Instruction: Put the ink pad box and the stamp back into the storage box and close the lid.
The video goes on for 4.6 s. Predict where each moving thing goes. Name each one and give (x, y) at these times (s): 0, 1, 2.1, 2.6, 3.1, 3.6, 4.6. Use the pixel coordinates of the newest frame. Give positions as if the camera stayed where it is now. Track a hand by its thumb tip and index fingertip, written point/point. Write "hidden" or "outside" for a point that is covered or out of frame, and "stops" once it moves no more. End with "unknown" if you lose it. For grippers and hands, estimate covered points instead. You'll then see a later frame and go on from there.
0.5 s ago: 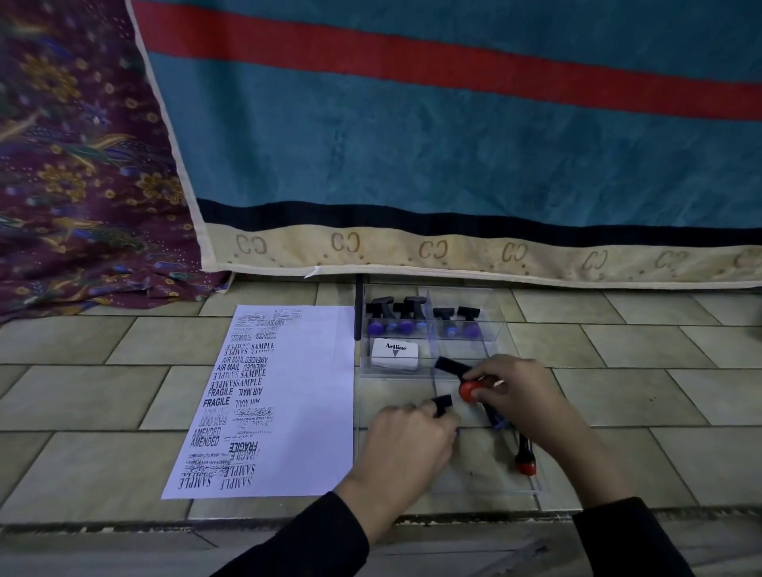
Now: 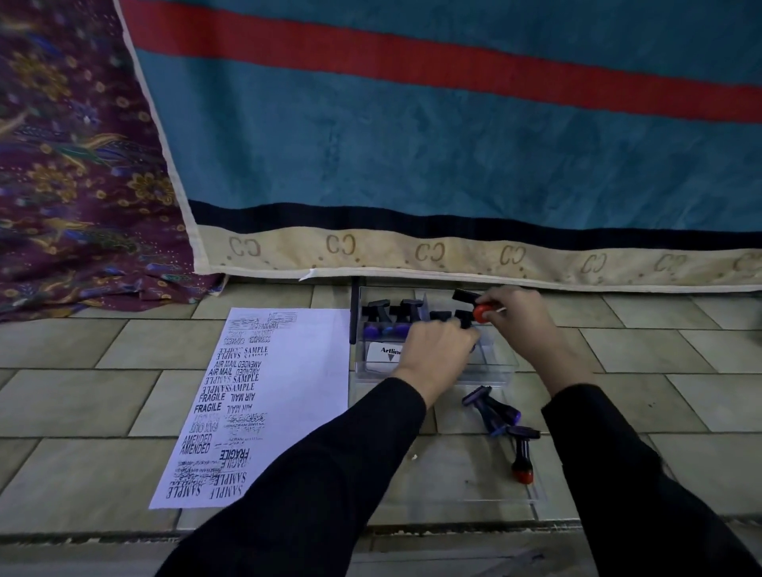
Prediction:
black stamp with orange-red knob: (475, 306) (453, 316) stops
black stamp with bright blue knob: (486, 410) (486, 410) (485, 402) (460, 366) hidden hidden (451, 357)
black stamp with purple knob: (505, 412) (505, 412) (504, 410) (502, 352) (485, 341) (474, 347) (482, 358)
left hand: (458, 341)/(464, 338) (467, 347)/(451, 346) (487, 432)/(487, 402) (473, 372)/(464, 349) (469, 348)/(455, 336) (469, 355)/(444, 350) (299, 373)/(300, 360)
right hand: (486, 314)/(478, 301) (470, 317)/(458, 315) (507, 423)/(501, 409) (510, 366)/(512, 357) (490, 344)/(495, 341) (481, 347)/(486, 336) (493, 443)/(521, 454)

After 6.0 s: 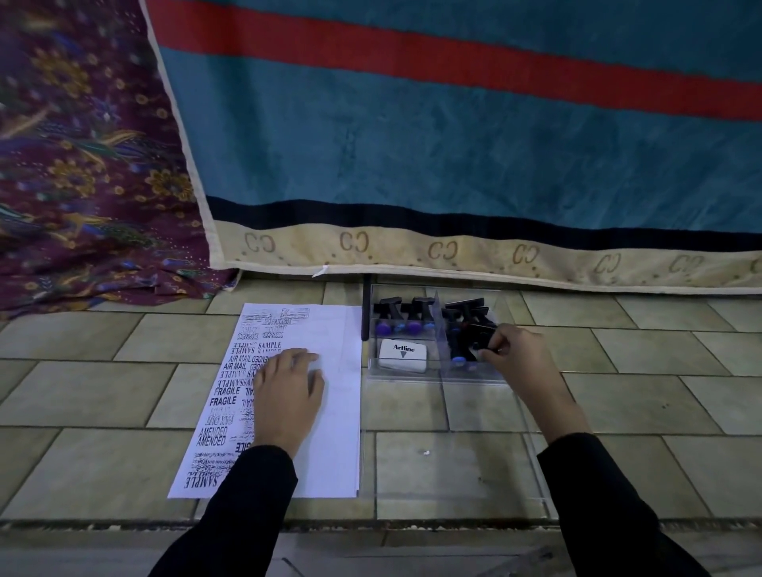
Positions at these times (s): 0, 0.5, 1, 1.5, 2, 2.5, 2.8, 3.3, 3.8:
black stamp with orange-red knob: (467, 312) (467, 312) (467, 312) (467, 312) (467, 312) (467, 312) (467, 312) (477, 339) (483, 364)
clear plastic lid: (454, 444) (454, 444) (450, 440) (456, 439) (444, 319) (446, 321) (446, 322) (450, 350) (456, 376)
clear plastic storage box: (442, 335) (442, 335) (442, 335) (442, 335) (442, 335) (442, 335) (445, 338) (450, 365) (455, 392)
left hand: (315, 373)/(314, 358) (314, 368)/(313, 355) (366, 419)/(356, 413) (360, 417)/(359, 412) (363, 316)/(368, 313) (367, 319)/(374, 317) (370, 319)/(371, 317) (369, 345)/(369, 339) (370, 369)/(370, 360)
right hand: (480, 353)/(493, 353) (501, 354)/(497, 356) (527, 432)/(534, 421) (542, 432)/(538, 425) (524, 315)/(516, 308) (524, 320)/(513, 315) (519, 323)/(509, 326) (528, 354)/(517, 350) (535, 378)/(526, 373)

